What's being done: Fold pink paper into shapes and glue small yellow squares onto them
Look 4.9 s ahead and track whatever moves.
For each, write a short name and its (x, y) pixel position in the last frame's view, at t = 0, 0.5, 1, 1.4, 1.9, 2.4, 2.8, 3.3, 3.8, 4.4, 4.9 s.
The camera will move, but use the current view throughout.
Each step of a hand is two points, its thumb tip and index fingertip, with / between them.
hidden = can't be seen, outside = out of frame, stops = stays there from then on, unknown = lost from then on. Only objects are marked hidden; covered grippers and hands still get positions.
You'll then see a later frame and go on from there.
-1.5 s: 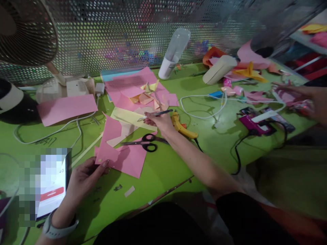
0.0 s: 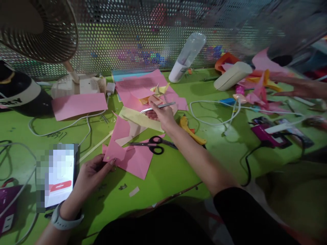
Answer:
folded pink paper piece: (117, 141) (117, 141) (117, 141) (118, 142) (117, 142) (117, 141) (117, 142) (117, 142) (112, 145) (114, 147) (113, 144)
metal tweezers: (159, 107) (157, 108) (155, 112) (154, 112) (154, 111) (155, 111) (158, 110) (154, 111) (142, 153) (139, 161) (137, 148)
small yellow paper square: hidden hidden hidden hidden hidden hidden hidden hidden (115, 157) (110, 163) (113, 159)
right hand: (148, 100)/(150, 109) (145, 103)/(148, 108) (143, 112)/(144, 113) (141, 113)/(142, 114) (143, 110)/(144, 113) (142, 111)/(143, 114) (146, 109)/(147, 110) (142, 110)/(144, 113) (126, 161)/(124, 155) (124, 169)/(120, 162) (129, 148)/(130, 149)

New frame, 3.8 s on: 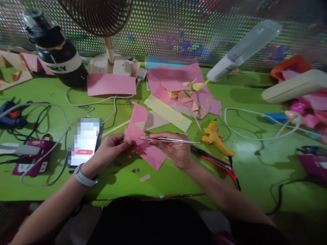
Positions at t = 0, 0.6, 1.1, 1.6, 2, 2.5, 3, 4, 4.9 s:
folded pink paper piece: (136, 127) (137, 129) (137, 126) (138, 125) (139, 126) (141, 125) (142, 124) (140, 125) (137, 127)
metal tweezers: (169, 140) (162, 147) (161, 135) (162, 135) (162, 134) (164, 133) (163, 133) (163, 134) (176, 131)
small yellow paper square: (139, 137) (134, 142) (135, 139) (136, 140) (136, 140) (138, 138) (137, 138) (137, 138) hidden
left hand: (136, 142)/(136, 143) (136, 143)/(137, 146) (135, 141)/(137, 145) (136, 143)/(139, 144) (136, 143)/(139, 146) (138, 146)/(141, 147) (139, 146)/(142, 147) (140, 146)/(143, 145) (137, 143)/(138, 149)
right hand: (150, 144)/(149, 138) (146, 151)/(145, 143) (154, 133)/(153, 134) (154, 134)/(153, 134) (154, 133)/(153, 133) (155, 131)/(154, 133) (154, 130)/(153, 133) (153, 131)/(153, 133) (170, 125)/(166, 133)

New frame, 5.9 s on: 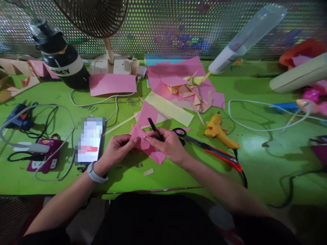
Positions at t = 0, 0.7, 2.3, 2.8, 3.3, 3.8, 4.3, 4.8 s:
folded pink paper piece: (144, 127) (145, 126) (137, 126) (138, 126) stops
metal tweezers: (155, 130) (155, 132) (151, 157) stops
yellow hot glue gun: (220, 131) (220, 131) (215, 132) (169, 148) (167, 149) (165, 149) stops
left hand: (140, 140)/(139, 149) (141, 141)/(139, 145) (139, 141)/(136, 140) (140, 142)/(136, 141) (141, 143)/(138, 142) stops
right hand: (144, 140)/(145, 139) (146, 139)/(145, 137) (202, 144)/(206, 137) (158, 157)/(154, 153) unknown

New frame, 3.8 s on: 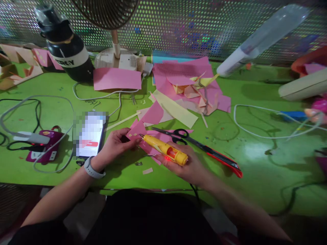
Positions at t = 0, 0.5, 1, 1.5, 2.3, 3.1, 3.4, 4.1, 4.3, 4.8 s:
folded pink paper piece: (142, 125) (142, 124) (143, 124) (142, 124) (137, 118) (167, 90) (175, 79) (182, 76) (182, 77) (179, 77)
metal tweezers: (151, 156) (151, 156) (151, 156) (151, 156) (162, 156) (229, 91) (205, 88) (203, 86) stops
yellow hot glue gun: (166, 149) (165, 150) (166, 150) (200, 144) (219, 135) stops
small yellow paper square: (135, 135) (135, 134) (135, 135) (134, 133) (130, 126) (163, 93) (168, 88) (174, 83) (174, 85) (171, 85)
left hand: (142, 143)/(140, 139) (142, 143)/(140, 140) (142, 143)/(141, 139) (142, 140)/(138, 139) (138, 133)/(133, 131) (175, 100)/(167, 99) (178, 93)/(172, 95) (183, 88)/(175, 88) (183, 89)/(177, 88) (180, 89)/(174, 89)
right hand: (157, 156)/(164, 159) (157, 156)/(164, 159) (157, 156)/(163, 159) (187, 151)/(197, 148) (175, 158)/(169, 155) (200, 95)/(196, 96) (190, 82)/(183, 91) (189, 84)/(189, 90) (188, 84)/(187, 91) (188, 81)/(185, 92)

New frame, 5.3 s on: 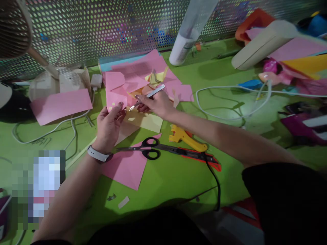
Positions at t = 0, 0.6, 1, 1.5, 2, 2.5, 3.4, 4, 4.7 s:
folded pink paper piece: (116, 93) (115, 95) (115, 95) (115, 95) (126, 99) (125, 121) (119, 123) (122, 124) (137, 129)
metal tweezers: (148, 96) (144, 105) (144, 105) (145, 105) (178, 106) (171, 163) (168, 142) (168, 143) (180, 138)
small yellow paper square: (113, 104) (113, 107) (113, 107) (113, 108) (121, 112) (119, 137) (118, 141) (120, 141) (128, 144)
small yellow paper square: hidden hidden hidden hidden (135, 111) (121, 151) (131, 146) (130, 147) (139, 146)
left hand: (123, 105)/(119, 108) (122, 107)/(117, 109) (123, 106)/(118, 110) (123, 107)/(118, 111) (133, 115)/(128, 115) (128, 141)/(128, 140) (128, 146)/(128, 144) (130, 146)/(130, 142) (136, 153)/(134, 149)
right hand: (133, 95)/(137, 105) (130, 108)/(132, 112) (131, 109)/(132, 112) (131, 109)/(133, 112) (152, 106)/(149, 109) (144, 153)/(137, 155) (159, 132)/(155, 133) (159, 133)/(155, 135) (167, 130)/(163, 131)

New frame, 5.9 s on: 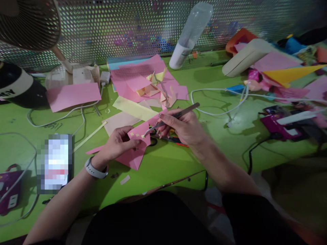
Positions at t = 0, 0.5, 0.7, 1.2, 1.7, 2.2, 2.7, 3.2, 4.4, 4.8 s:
folded pink paper piece: (145, 129) (145, 131) (145, 131) (145, 132) (145, 132) (143, 126) (144, 127) (147, 127) (140, 140) (137, 146)
metal tweezers: (173, 118) (172, 117) (172, 118) (173, 119) (174, 120) (175, 135) (161, 128) (161, 127) (151, 140) (148, 146)
left hand: (144, 143)/(142, 139) (143, 144)/(142, 140) (144, 142)/(141, 141) (144, 141)/(141, 142) (144, 142)/(139, 143) (141, 135)/(136, 138) (145, 138)/(141, 140) (146, 138)/(143, 141) (131, 144)/(135, 151) (137, 155)/(137, 151)
right hand: (161, 117)/(157, 121) (160, 118)/(156, 122) (160, 118)/(156, 123) (158, 120)/(155, 125) (160, 120)/(157, 125) (162, 127)/(166, 141) (141, 136)/(150, 136) (142, 135)/(152, 137) (137, 149)/(141, 149) (134, 154)/(140, 155)

